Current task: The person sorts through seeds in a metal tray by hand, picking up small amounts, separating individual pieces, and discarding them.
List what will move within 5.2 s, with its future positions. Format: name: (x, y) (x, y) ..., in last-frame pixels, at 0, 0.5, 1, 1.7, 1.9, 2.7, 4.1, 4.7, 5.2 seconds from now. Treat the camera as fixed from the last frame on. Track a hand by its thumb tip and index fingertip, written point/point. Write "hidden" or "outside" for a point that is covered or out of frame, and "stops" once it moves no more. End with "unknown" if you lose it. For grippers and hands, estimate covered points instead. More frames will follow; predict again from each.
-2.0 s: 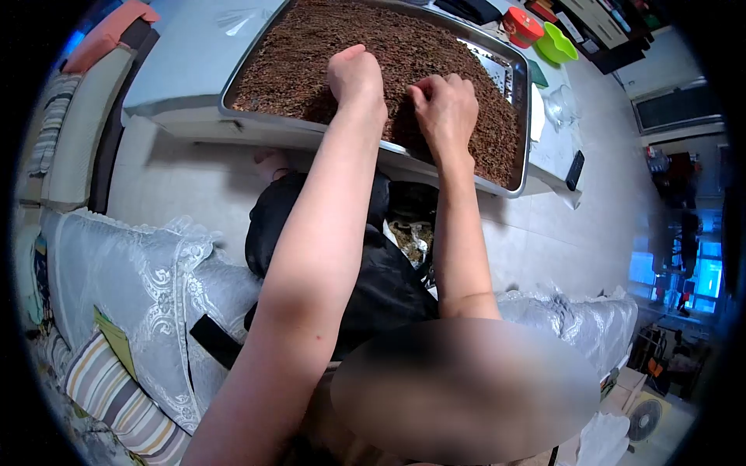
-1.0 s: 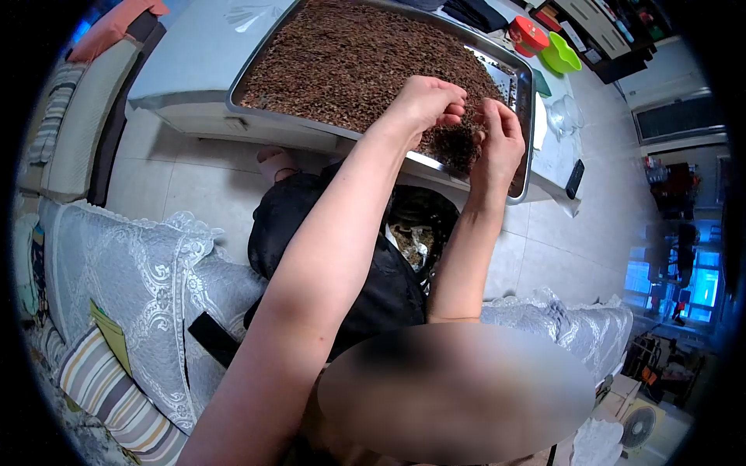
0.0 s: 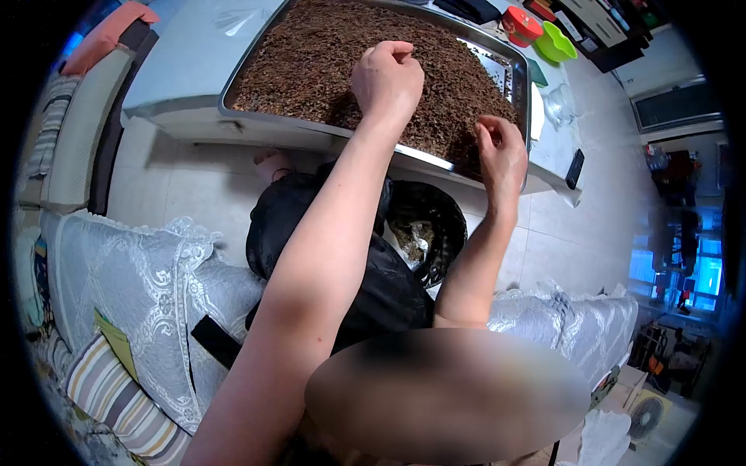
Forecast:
small cluster of brown seeds: hidden (494, 106) (482, 104) (483, 111) (479, 111) hidden hidden hidden hidden
left hand: (406, 59)/(408, 53) (453, 94)/(453, 92) (473, 100)/(478, 104) (486, 104)/(482, 106) (479, 103)/(476, 107) (423, 58)/(414, 75) (464, 96)/(466, 101) (475, 96)/(477, 102) (468, 86)/(472, 92)
right hand: (479, 128)/(486, 121) (503, 111)/(498, 106) (495, 108)/(489, 103) (478, 113)/(483, 117) (477, 114)/(478, 118) (478, 190)/(485, 199) (476, 107)/(477, 106) (492, 102)/(484, 98) (484, 96)/(476, 94)

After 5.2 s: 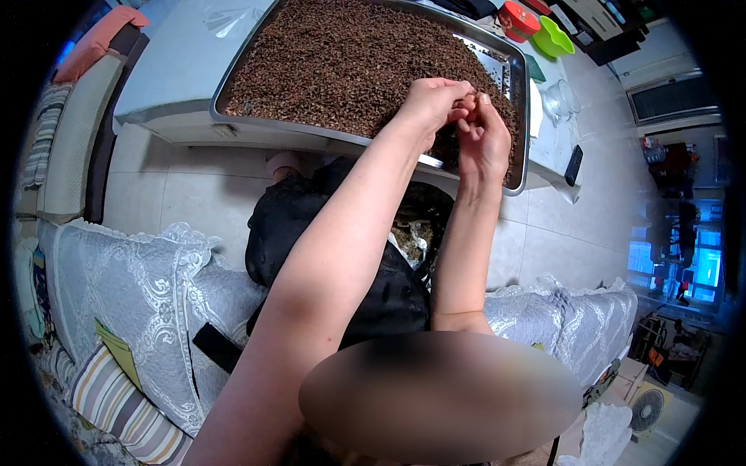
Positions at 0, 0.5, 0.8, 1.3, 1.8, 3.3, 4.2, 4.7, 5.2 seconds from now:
small cluster of brown seeds: (477, 94) (481, 96) (480, 92) (486, 94) (467, 98) (477, 102) (476, 110) (474, 101) hidden
left hand: (468, 86)/(472, 92) (475, 91)/(477, 96) (474, 84)/(476, 92) (444, 74)/(457, 76) (441, 74)/(454, 79) (472, 94)/(483, 97) (456, 87)/(456, 89) (470, 99)/(465, 96) (406, 65)/(411, 56)
right hand: (484, 96)/(475, 94) (491, 98)/(482, 96) (484, 94)/(474, 93) (497, 97)/(490, 94) (477, 105)/(473, 97) (485, 107)/(478, 104) (481, 108)/(476, 108) (482, 102)/(477, 102) (486, 181)/(483, 179)

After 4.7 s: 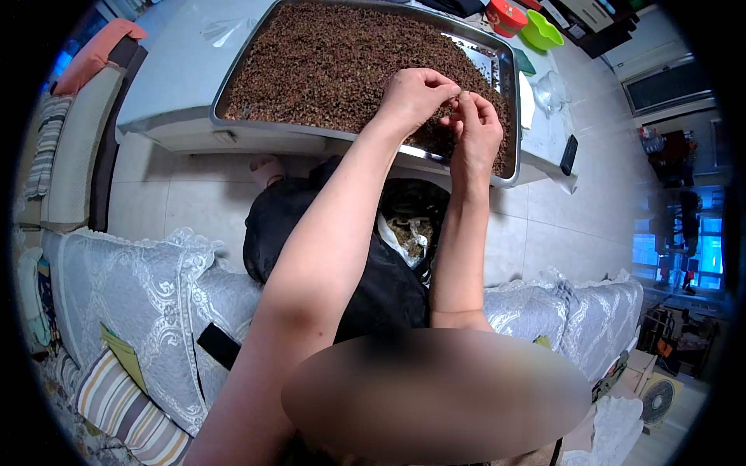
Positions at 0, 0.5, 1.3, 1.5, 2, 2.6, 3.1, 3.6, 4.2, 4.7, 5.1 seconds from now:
left hand: (456, 91)/(452, 89) (394, 64)/(398, 55) (420, 43)/(395, 25) (394, 51)/(382, 48) (427, 84)/(422, 82) (454, 78)/(465, 82) (461, 79)/(469, 82) (443, 74)/(441, 73) (414, 54)/(407, 55) (438, 70)/(437, 70) (448, 76)/(452, 76)
right hand: (467, 93)/(463, 94) (476, 168)/(473, 167) (485, 138)/(486, 134) (465, 89)/(469, 81) (460, 77)/(461, 72) (475, 76)/(468, 73) (473, 79)/(474, 71) (482, 98)/(477, 92) (467, 85)/(468, 76) (477, 69)/(471, 76) (472, 68)/(469, 84)

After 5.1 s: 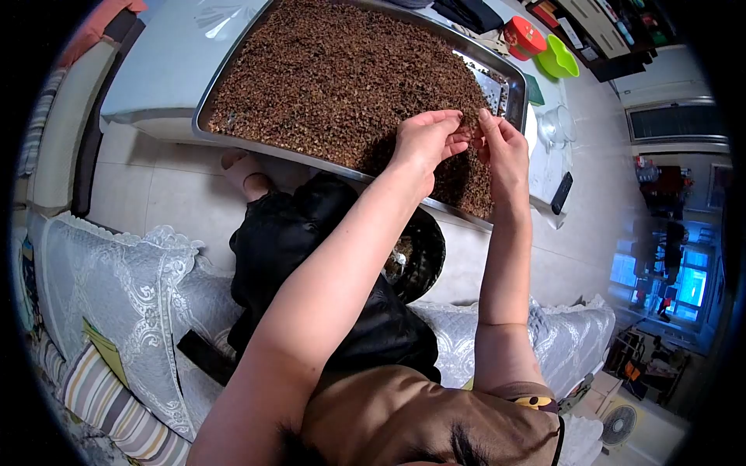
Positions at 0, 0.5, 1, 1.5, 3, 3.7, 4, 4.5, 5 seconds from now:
left hand: (455, 118)/(459, 116) (469, 115)/(472, 119) (453, 105)/(455, 110) (449, 100)/(454, 107) (476, 123)/(480, 123) (469, 120)/(470, 134) (471, 120)/(477, 132) (465, 117)/(462, 133) (442, 102)/(444, 108)
right hand: (483, 112)/(476, 127) (487, 109)/(480, 128) (484, 120)/(485, 120) (482, 114)/(479, 111) (480, 123)/(486, 126) (478, 114)/(475, 121) (477, 109)/(475, 118) (473, 108)/(477, 110) (509, 104)/(503, 113)

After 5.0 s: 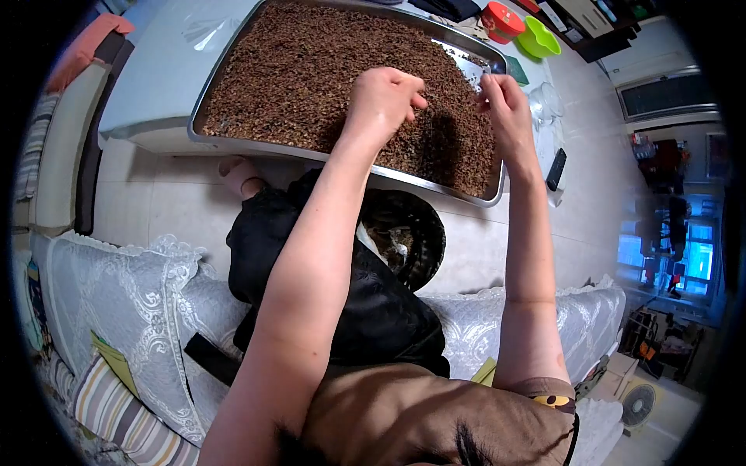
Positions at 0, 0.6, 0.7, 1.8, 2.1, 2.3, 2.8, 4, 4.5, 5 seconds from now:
small cluster of brown seeds: hidden hidden hidden hidden hidden hidden hidden (441, 87) (462, 82) (431, 83)
left hand: (419, 83)/(422, 88) (373, 62)/(369, 55) (375, 64)/(375, 59) (441, 91)/(437, 97) (419, 79)/(421, 90) (397, 76)/(398, 77) (423, 100)/(427, 93) (429, 85)/(438, 89) (419, 82)/(421, 79) (426, 85)/(431, 83)
right hand: (484, 77)/(480, 88) (466, 127)/(468, 123) (453, 111)/(457, 106) (445, 104)/(449, 102) (457, 108)/(456, 110) (463, 128)/(466, 129) (447, 126)/(452, 123) (448, 84)/(445, 88) (467, 76)/(462, 81) (434, 76)/(432, 85)

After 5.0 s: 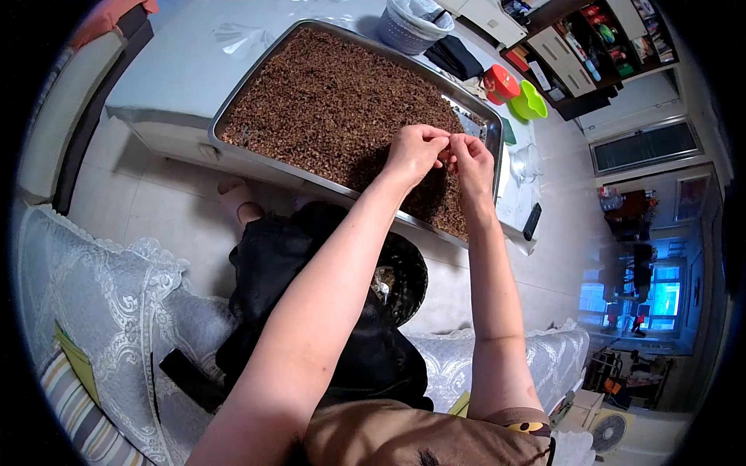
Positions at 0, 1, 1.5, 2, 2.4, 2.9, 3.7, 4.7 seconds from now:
small cluster of brown seeds: (450, 139) (451, 138) (417, 133) (441, 145) (442, 152) (442, 156) (443, 145) (447, 141)
left hand: (446, 140)/(449, 138) (450, 136)/(449, 143) (407, 121)/(418, 115) (428, 128)/(455, 129) (437, 137)/(460, 142) (437, 151)/(437, 153) (440, 140)/(439, 149) (446, 131)/(445, 143)
right hand: (455, 134)/(450, 141) (458, 132)/(452, 138) (487, 150)/(482, 153) (457, 224)/(460, 220) (444, 159)/(452, 159) (443, 163)/(445, 160) (444, 149)/(442, 145) (454, 143)/(446, 140)

